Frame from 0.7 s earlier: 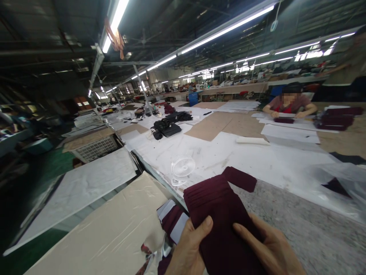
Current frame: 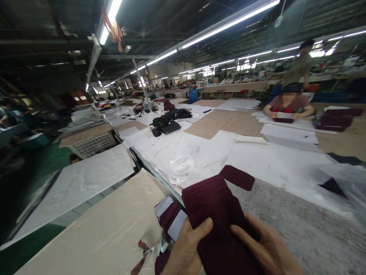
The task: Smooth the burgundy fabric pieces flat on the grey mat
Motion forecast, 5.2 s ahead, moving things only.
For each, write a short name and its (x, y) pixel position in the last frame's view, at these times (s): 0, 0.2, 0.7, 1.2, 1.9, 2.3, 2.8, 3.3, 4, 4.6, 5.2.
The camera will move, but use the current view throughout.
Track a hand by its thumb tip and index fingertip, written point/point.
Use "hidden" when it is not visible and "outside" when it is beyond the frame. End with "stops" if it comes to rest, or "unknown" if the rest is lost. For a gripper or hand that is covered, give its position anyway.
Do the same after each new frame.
stack of burgundy fabric pieces: (220, 229) (219, 228) (222, 237) (218, 231) (219, 228) (216, 226) (216, 227) (216, 228) (213, 227) stops
left hand: (213, 217)/(213, 205) (210, 214)/(209, 201) (219, 227)/(220, 213) (221, 224)/(218, 207) (211, 218)/(210, 203) (211, 223)/(208, 205) (208, 217)/(208, 204) (210, 222)/(210, 210) (192, 204)/(205, 202) (190, 201)/(211, 201) (205, 216)/(205, 208)
right hand: (231, 224)/(229, 227) (233, 220)/(232, 209) (222, 213)/(219, 211) (221, 215)/(221, 220) (233, 222)/(229, 231) (231, 224)/(227, 230) (232, 220)/(229, 210) (231, 222)/(228, 208) (222, 222)/(217, 213) (222, 219)/(216, 209) (227, 217)/(225, 203)

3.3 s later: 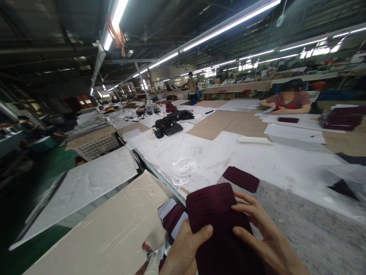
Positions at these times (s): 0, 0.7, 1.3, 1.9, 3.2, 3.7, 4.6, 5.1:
stack of burgundy fabric pieces: (221, 231) (217, 230) (218, 229) (216, 228) (213, 228) (211, 226) (214, 228) (211, 224)
left hand: (214, 225)/(215, 213) (196, 206)/(209, 204) (194, 203)/(215, 204) (209, 219)/(209, 211) (209, 225)/(208, 209) (205, 220)/(205, 203) (207, 225)/(209, 211) (204, 219)/(203, 207)
right hand: (236, 225)/(232, 211) (227, 225)/(221, 216) (227, 222)/(220, 212) (232, 220)/(230, 206) (228, 223)/(219, 219) (225, 220)/(216, 217) (227, 217)/(223, 202) (221, 222)/(212, 212)

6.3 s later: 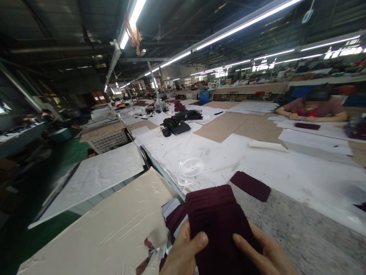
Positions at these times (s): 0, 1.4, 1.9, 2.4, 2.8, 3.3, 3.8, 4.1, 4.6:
stack of burgundy fabric pieces: (220, 232) (218, 232) (219, 232) (219, 232) (225, 238) (223, 236) (220, 235) (218, 235) (218, 245)
left hand: (202, 223)/(210, 209) (210, 227)/(207, 208) (215, 233)/(210, 208) (215, 233)/(210, 210) (222, 243)/(224, 221) (222, 246)/(223, 221) (192, 215)/(208, 212) (189, 209)/(214, 206) (192, 216)/(209, 212)
right hand: (233, 231)/(221, 216) (235, 231)/(222, 225) unknown

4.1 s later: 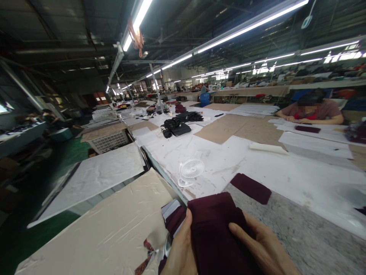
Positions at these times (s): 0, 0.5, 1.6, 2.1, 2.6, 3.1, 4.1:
stack of burgundy fabric pieces: (218, 235) (218, 245) (215, 248) (214, 251) (215, 252) (220, 254) (217, 247)
left hand: (190, 209)/(215, 207) (192, 217)/(209, 212) (207, 226)/(203, 212) (194, 215)/(203, 212) (202, 226)/(205, 215) (215, 247)/(213, 223) (182, 210)/(201, 208)
right hand: (229, 220)/(220, 216) (228, 225)/(221, 220) (229, 230)/(240, 243) (225, 229)/(229, 236) (225, 230)/(229, 238) (225, 221)/(223, 202) (231, 236)/(225, 235)

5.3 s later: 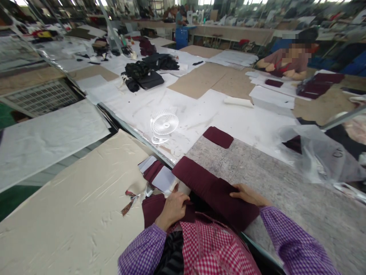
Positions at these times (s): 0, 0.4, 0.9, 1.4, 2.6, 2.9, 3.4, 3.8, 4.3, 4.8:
left hand: (184, 204)/(191, 202) (193, 207)/(202, 201) (197, 211)/(209, 198) (197, 210)/(211, 197) (210, 214)/(221, 208) (210, 214)/(221, 208) (209, 216)/(222, 209) (208, 218)/(220, 208) (203, 217)/(217, 202) (202, 215)/(215, 202)
right hand: (231, 194)/(228, 195) (230, 194)/(227, 192) (230, 195)/(229, 193) (231, 195)/(221, 182) (228, 194)/(223, 185) (229, 196)/(228, 191) (233, 196)/(234, 198) (233, 196)/(233, 197) (233, 196)/(234, 190) (234, 196)/(235, 195)

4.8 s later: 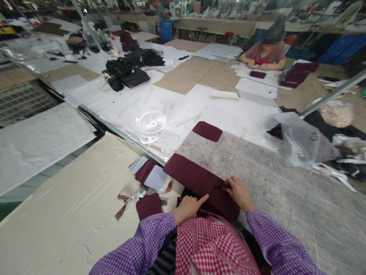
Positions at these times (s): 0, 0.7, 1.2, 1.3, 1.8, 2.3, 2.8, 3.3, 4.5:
left hand: (195, 209)/(207, 195) (194, 208)/(206, 194) (198, 208)/(211, 198) (198, 208)/(211, 200) (199, 208)/(211, 200) (199, 207)/(208, 196) (201, 209)/(213, 200) stops

